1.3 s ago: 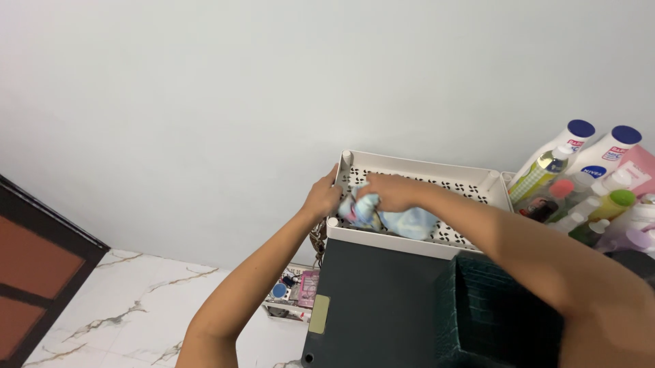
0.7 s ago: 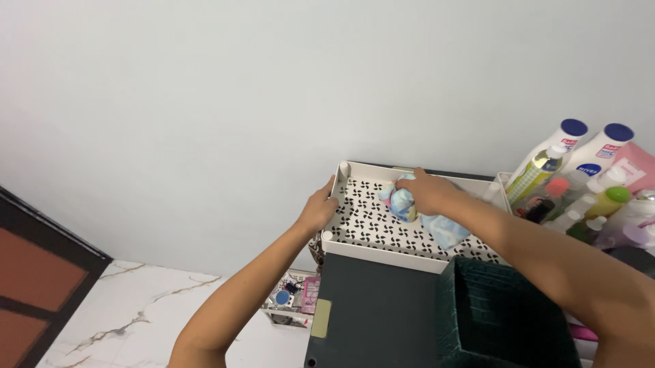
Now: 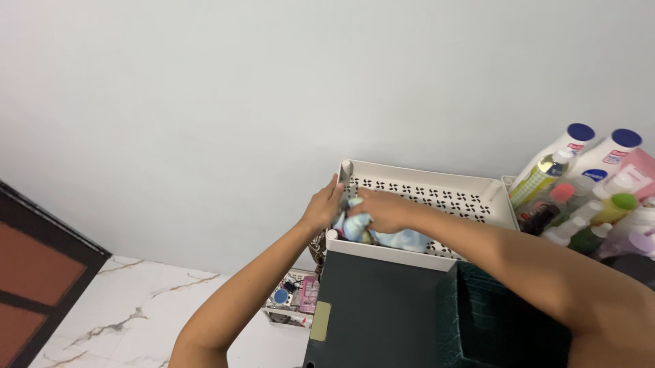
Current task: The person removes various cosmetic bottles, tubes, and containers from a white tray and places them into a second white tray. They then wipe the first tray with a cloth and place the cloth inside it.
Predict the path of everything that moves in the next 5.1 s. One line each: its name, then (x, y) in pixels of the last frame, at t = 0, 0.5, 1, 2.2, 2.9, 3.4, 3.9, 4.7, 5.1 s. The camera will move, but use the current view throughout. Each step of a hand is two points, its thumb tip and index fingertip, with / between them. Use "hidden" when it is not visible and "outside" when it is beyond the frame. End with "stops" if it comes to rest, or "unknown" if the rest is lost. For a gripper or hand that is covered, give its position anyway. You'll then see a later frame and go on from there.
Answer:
light blue patterned cloth: (374, 229) (372, 188) (453, 212) (376, 193) (411, 217) (421, 209) (378, 218) (442, 172) (511, 187)
left hand: (340, 184)/(336, 176) (343, 196)/(339, 175) (337, 197)/(335, 178) (336, 185)/(333, 179) stops
right hand: (369, 225)/(350, 216) (368, 180)/(360, 178) (462, 215)/(440, 194) (383, 185)/(366, 186) (399, 196)/(407, 191) (409, 195)/(402, 190) (356, 210)/(353, 196) (401, 189)/(403, 181) (474, 213)/(469, 205)

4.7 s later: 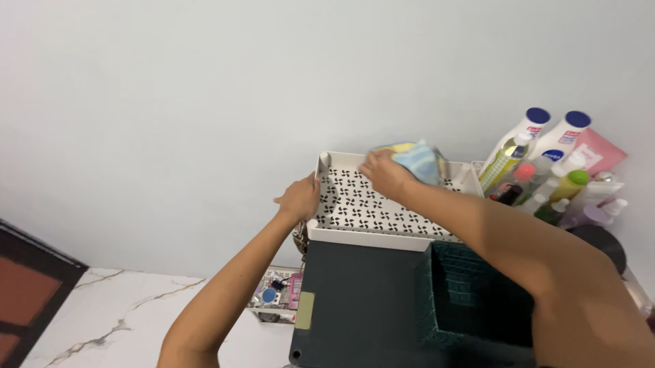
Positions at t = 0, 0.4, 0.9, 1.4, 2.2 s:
light blue patterned cloth: (418, 162) (480, 173) (416, 218) (351, 198) (293, 257)
left hand: (319, 177)/(316, 171) (315, 177)/(313, 173) (313, 177)/(311, 173) (314, 170)/(315, 180) (296, 245)/(285, 194)
right hand: (380, 179)/(381, 171) (448, 199)/(444, 192) (406, 219)/(394, 215) (340, 188)/(326, 173) (415, 222)/(399, 159)

